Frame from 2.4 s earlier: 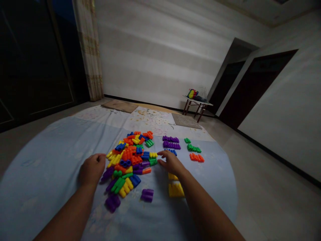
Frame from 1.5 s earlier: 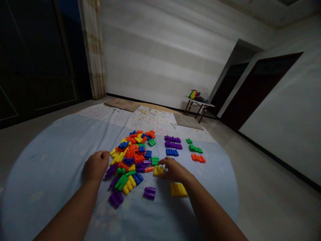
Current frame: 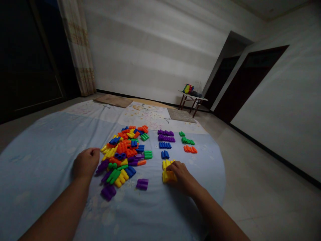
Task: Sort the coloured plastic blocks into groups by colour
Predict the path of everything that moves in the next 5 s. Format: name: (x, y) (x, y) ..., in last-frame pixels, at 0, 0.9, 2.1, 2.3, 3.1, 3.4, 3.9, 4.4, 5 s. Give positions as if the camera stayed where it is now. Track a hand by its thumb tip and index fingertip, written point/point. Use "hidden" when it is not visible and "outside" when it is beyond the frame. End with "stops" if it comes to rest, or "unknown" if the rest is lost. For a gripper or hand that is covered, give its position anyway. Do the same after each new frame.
purple plastic block: (142, 184) (142, 184) (142, 184) (142, 184) (142, 184) (142, 184) (162, 159) (170, 139) (169, 138)
right hand: (170, 184)/(166, 172) (162, 155)/(166, 149) (165, 159)/(171, 151) (170, 176)/(172, 163) (171, 181)/(173, 170) (153, 188)/(153, 174) (163, 164)/(162, 158) (169, 140)/(170, 138) (169, 135)/(168, 136)

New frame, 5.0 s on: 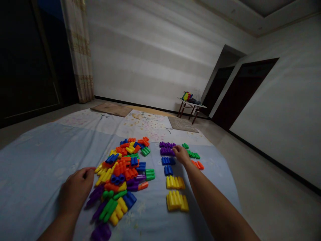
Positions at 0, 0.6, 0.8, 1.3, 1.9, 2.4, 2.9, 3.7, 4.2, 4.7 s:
blue plastic block: hidden hidden hidden hidden hidden hidden (150, 174) (179, 170) (176, 170) (176, 171)
left hand: (91, 169)/(94, 170) (93, 170)/(95, 169) (93, 170)/(95, 169) (92, 170)/(96, 169) (93, 171)/(96, 170) (101, 173)/(102, 170) (103, 170)/(106, 168) (92, 170)/(94, 170) (91, 171)/(93, 169) (89, 167)/(91, 167)
right hand: (173, 148)/(172, 149) (187, 199)/(192, 205) (184, 198)/(187, 203) (182, 187)/(185, 187) (147, 185)/(145, 181) (115, 197)/(114, 177) (151, 179)/(144, 172) (183, 169)/(181, 168) (180, 168)/(177, 167) (181, 166)/(178, 164)

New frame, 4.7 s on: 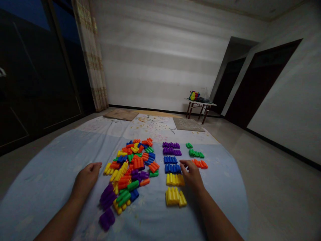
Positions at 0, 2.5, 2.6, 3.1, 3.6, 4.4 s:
orange plastic block: (154, 167) (203, 174) stops
right hand: (181, 165)/(179, 162) (200, 171)/(204, 165) (196, 169)/(198, 162) (135, 180)/(128, 175) (129, 173)/(125, 171) (143, 164)/(141, 166)

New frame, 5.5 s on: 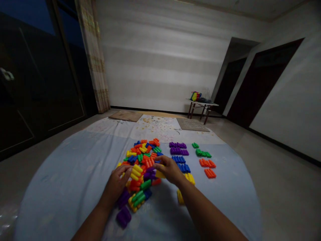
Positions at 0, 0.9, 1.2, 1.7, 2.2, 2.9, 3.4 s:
yellow plastic block: (160, 174) (201, 187) (201, 187) (202, 194) (196, 192) (201, 196) (201, 196)
green plastic block: (138, 198) (138, 198) (138, 198) (138, 198) (138, 198) (139, 198) (152, 198)
left hand: (132, 168)/(134, 169) (110, 168)/(114, 165) stops
right hand: (153, 165)/(154, 162) (206, 190)/(205, 187) (206, 193)/(201, 183) (203, 202)/(195, 185) (197, 204)/(190, 188) (146, 204)/(139, 194) (152, 210)/(150, 191)

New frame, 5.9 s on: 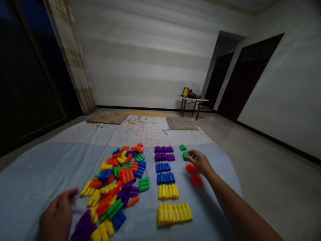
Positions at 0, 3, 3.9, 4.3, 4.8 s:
right hand: (185, 157)/(186, 154) (203, 154)/(201, 151) outside/(84, 232) (103, 207)/(102, 194) (94, 211)/(93, 204)

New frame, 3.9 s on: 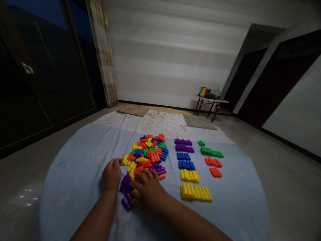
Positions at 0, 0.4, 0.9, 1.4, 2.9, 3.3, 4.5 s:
purple plastic block: (126, 204) (126, 204) (126, 204) (134, 190) (147, 192) (147, 192) (192, 145)
right hand: (131, 204)/(129, 185) (140, 173)/(138, 164) (134, 174)/(132, 170) (132, 198)/(131, 183) (145, 198)/(143, 188) (146, 199)/(144, 186) (191, 149)/(185, 142)

